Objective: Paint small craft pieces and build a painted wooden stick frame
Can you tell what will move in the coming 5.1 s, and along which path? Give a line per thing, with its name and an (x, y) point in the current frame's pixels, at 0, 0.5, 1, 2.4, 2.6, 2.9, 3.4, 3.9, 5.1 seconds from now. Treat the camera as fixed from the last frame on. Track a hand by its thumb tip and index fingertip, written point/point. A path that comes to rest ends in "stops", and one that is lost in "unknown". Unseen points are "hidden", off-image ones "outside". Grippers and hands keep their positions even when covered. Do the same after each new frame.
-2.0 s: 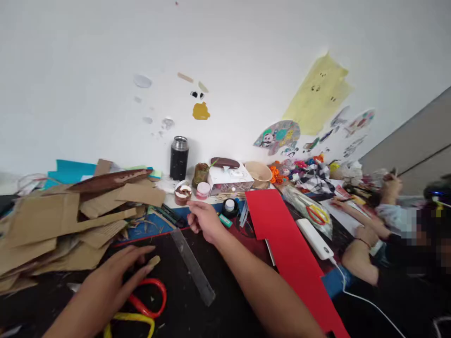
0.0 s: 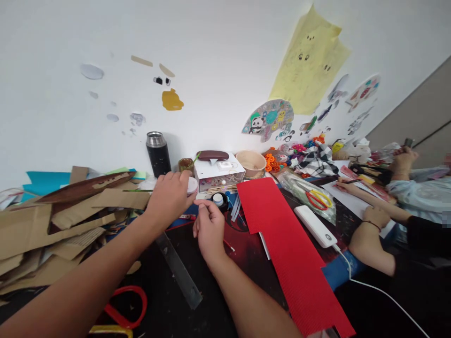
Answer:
small jar of red paint: (192, 190) (163, 226) (166, 236) (176, 231) (176, 240) (184, 227) (185, 227) (181, 226) (197, 215)
white jar lid with red paint inside: (191, 184) (151, 222) (153, 236) (167, 227) (172, 235) (183, 221) (182, 218) (158, 217) hidden
left hand: (195, 187)/(189, 177) (162, 229)/(161, 204) (154, 244)/(170, 221) (177, 240)/(168, 222) (180, 247)/(167, 231) (185, 225)/(174, 215) (186, 222)/(176, 216) (166, 204)/(162, 218) (200, 202)/(201, 195)
right hand: (200, 200)/(194, 203) (178, 208)/(147, 231) (178, 209)/(156, 246) (184, 206)/(169, 239) (178, 210)/(171, 243) (189, 210)/(181, 231) (189, 210)/(180, 234) (187, 210)/(172, 232) (201, 200)/(180, 218)

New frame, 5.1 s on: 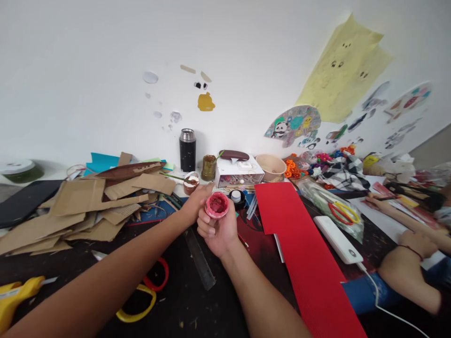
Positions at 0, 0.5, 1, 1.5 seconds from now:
small jar of red paint: (217, 205) (211, 207) (164, 191) (163, 206)
left hand: (218, 195)/(219, 190) (198, 219)/(198, 192) (181, 201)/(176, 190) (169, 215)/(161, 208)
right hand: (221, 192)/(203, 203) (215, 199)/(197, 207) (206, 195)/(189, 212) (197, 200)/(184, 214)

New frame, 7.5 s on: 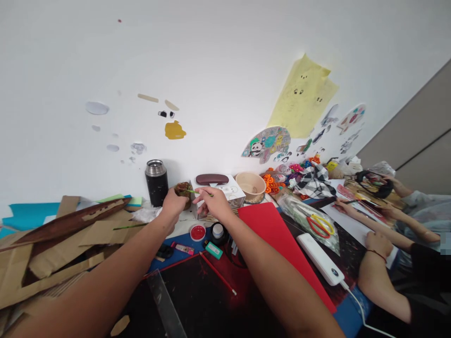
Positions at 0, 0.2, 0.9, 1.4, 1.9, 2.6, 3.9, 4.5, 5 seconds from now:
right hand: (197, 190)/(192, 191) (196, 190)/(191, 191) (197, 199)/(188, 195) (202, 191)/(193, 193) (201, 191)/(192, 192) (196, 200)/(188, 196) (198, 199)/(189, 196) (200, 192)/(194, 198) (200, 196)/(190, 198)

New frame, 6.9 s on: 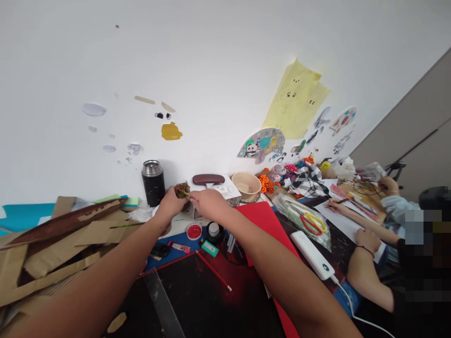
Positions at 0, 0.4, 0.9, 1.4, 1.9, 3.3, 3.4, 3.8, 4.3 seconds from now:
right hand: (192, 200)/(189, 200) (194, 199)/(188, 196) (193, 197)/(184, 195) (195, 193)/(189, 192) (203, 192)/(195, 192) (197, 205)/(190, 196) stops

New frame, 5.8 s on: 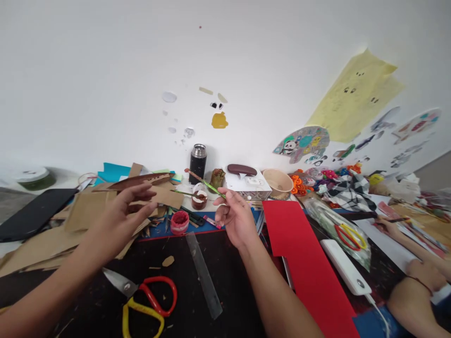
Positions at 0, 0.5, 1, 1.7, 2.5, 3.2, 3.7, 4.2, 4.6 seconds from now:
small jar of red paint: (180, 223) (180, 223) (180, 221) (157, 234) (160, 240) (162, 241) stops
green-handled paintbrush: (208, 185) (201, 203) (209, 213) (202, 229) (191, 240) stops
left hand: (160, 203)/(156, 188) (176, 234)/(175, 215) (185, 225)/(179, 218) (163, 239)/(156, 222) (163, 244)/(159, 227) (164, 245)/(162, 229) stops
right hand: (226, 191)/(219, 190) (216, 206)/(208, 201) (220, 211)/(212, 212) (206, 224)/(206, 227) (199, 232)/(189, 245) (193, 231)/(183, 248) (191, 233)/(182, 248) (193, 230)/(184, 246) (190, 232)/(182, 247)

